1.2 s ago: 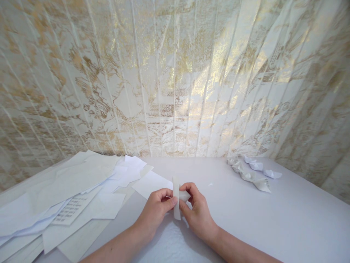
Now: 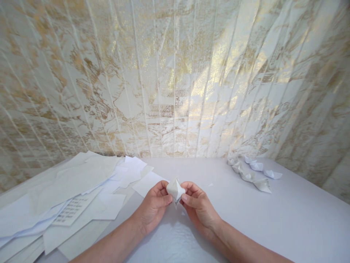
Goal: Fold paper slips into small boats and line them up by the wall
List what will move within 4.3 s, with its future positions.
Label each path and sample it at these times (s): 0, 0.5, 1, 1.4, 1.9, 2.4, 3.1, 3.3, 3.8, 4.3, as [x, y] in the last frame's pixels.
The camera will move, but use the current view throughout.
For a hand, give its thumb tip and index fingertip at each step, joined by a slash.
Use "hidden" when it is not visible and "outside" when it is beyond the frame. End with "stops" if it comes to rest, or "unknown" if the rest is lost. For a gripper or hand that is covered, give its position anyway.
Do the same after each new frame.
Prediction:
folded white paper slip: [176, 191] [176, 192] [177, 192] [176, 192] [174, 192] [175, 193] [177, 191] [173, 196] [171, 202] [172, 207]
left hand: [175, 197]/[171, 190] [173, 192]/[173, 187] [178, 203]/[175, 181] [178, 202]/[169, 179] [175, 202]/[167, 179] [180, 204]/[170, 179] [173, 200]/[173, 184] [169, 187]/[172, 188] [170, 190]/[168, 191] [170, 195]/[167, 197]
right hand: [182, 196]/[183, 188] [180, 192]/[182, 189] [180, 191]/[183, 189] [180, 191]/[183, 189] [177, 198]/[180, 183] [176, 200]/[180, 185] [179, 197]/[181, 187] [176, 206]/[176, 190] [177, 219]/[171, 190] [181, 220]/[168, 199]

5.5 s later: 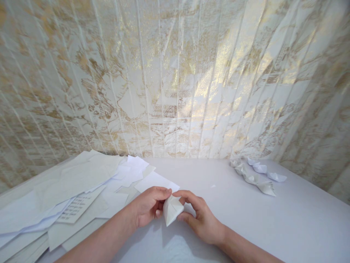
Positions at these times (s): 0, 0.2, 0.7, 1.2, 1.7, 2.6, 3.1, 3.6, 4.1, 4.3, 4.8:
folded white paper slip: [172, 209] [172, 209] [180, 194] [182, 194] [180, 193] [185, 190] [180, 201] stops
left hand: [176, 191]/[174, 200] [176, 193]/[173, 200] [182, 195]/[182, 184] [180, 191]/[182, 204] [176, 193]/[175, 205] [184, 201]/[181, 200] [177, 205]/[178, 208] [176, 198]/[173, 203] [176, 198]/[171, 201] [177, 197]/[173, 197] [177, 196]/[174, 201]
right hand: [181, 215]/[174, 197] [180, 216]/[173, 196] [182, 195]/[183, 191] [181, 194]/[184, 196] [180, 193]/[182, 198] [185, 189]/[181, 202] [180, 202]/[180, 200] [180, 200]/[183, 209] [180, 199]/[184, 208] [180, 198]/[184, 207] [181, 200]/[184, 200]

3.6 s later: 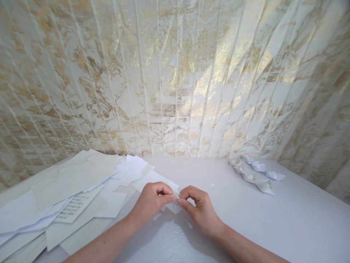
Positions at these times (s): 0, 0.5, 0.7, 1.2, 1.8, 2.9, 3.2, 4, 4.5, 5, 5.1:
left hand: [175, 197]/[172, 202] [175, 197]/[170, 200] [176, 196]/[171, 196] [176, 195]/[173, 200] [174, 191]/[170, 196] [173, 189]/[169, 194] [174, 190]/[171, 195] [177, 198]/[174, 205] [175, 196]/[172, 201] [179, 193]/[171, 203] [178, 193]/[167, 202]
right hand: [179, 199]/[182, 208] [179, 198]/[183, 207] [179, 197]/[183, 206] [180, 199]/[183, 199] [182, 199]/[184, 200] [183, 196]/[182, 191] [184, 193]/[183, 200] [180, 198]/[185, 203] [185, 193]/[188, 200] [183, 194]/[188, 201] [183, 194]/[188, 201]

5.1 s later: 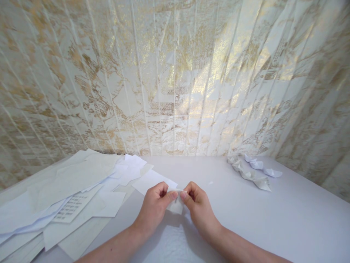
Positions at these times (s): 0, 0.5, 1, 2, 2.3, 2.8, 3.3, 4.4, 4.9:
folded white paper slip: [176, 202] [176, 199] [179, 194] [171, 193] [170, 196] [174, 202] [171, 202] [174, 215] [174, 214]
left hand: [176, 191]/[165, 200] [179, 195]/[175, 204] [178, 190]/[176, 200] [170, 184]/[167, 196] [170, 187]/[167, 196] [171, 206]/[176, 196] [167, 195]/[173, 193] [168, 210]/[171, 215] [169, 207]/[166, 214]
right hand: [181, 192]/[186, 199] [183, 191]/[188, 199] [184, 187]/[189, 196] [177, 197]/[182, 205] [174, 203]/[178, 199] [178, 200]/[178, 196] [176, 199]/[172, 196] [177, 208]/[174, 216] [180, 203]/[181, 212]

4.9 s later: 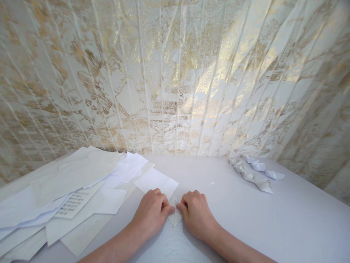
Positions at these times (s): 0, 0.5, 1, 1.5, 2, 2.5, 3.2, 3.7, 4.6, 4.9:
folded white paper slip: [175, 213] [175, 213] [174, 213] [174, 213] [175, 214] [175, 205] [175, 200] [176, 203] stops
left hand: [171, 206]/[167, 213] [172, 205]/[166, 212] [167, 217]/[164, 211] [166, 206]/[165, 212] [171, 208]/[168, 206] [174, 206]/[174, 203] [172, 195]/[171, 194] [177, 201]/[180, 204] [176, 202]/[175, 201] [178, 202]/[177, 202]
right hand: [181, 203]/[182, 211] [181, 203]/[183, 211] [182, 203]/[183, 211] [182, 202]/[183, 211] [182, 204]/[183, 211] [180, 202]/[186, 207] [181, 197]/[186, 201] [180, 197]/[182, 203] [180, 196]/[185, 202] [180, 196]/[189, 199]

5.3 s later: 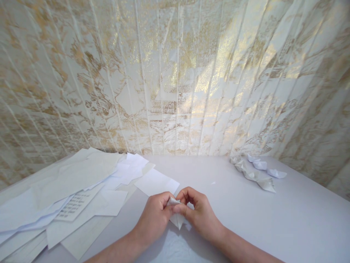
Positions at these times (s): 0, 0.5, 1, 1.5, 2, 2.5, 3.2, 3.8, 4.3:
folded white paper slip: [177, 214] [181, 218] [181, 206] [172, 195] [174, 209] [173, 206] stops
left hand: [181, 205]/[175, 212] [181, 210]/[172, 214] [183, 205]/[183, 202] [177, 198]/[175, 198] [164, 210]/[172, 216] [165, 212]/[163, 220] [164, 205]/[163, 213] [163, 206]/[164, 209] [166, 209]/[167, 207]
right hand: [175, 205]/[179, 204] [181, 203]/[182, 206] [184, 192]/[189, 199] [176, 198]/[184, 203] [184, 207]/[177, 215] [180, 211]/[181, 216] [183, 205]/[183, 212] [182, 206]/[183, 211] [180, 208]/[181, 208]

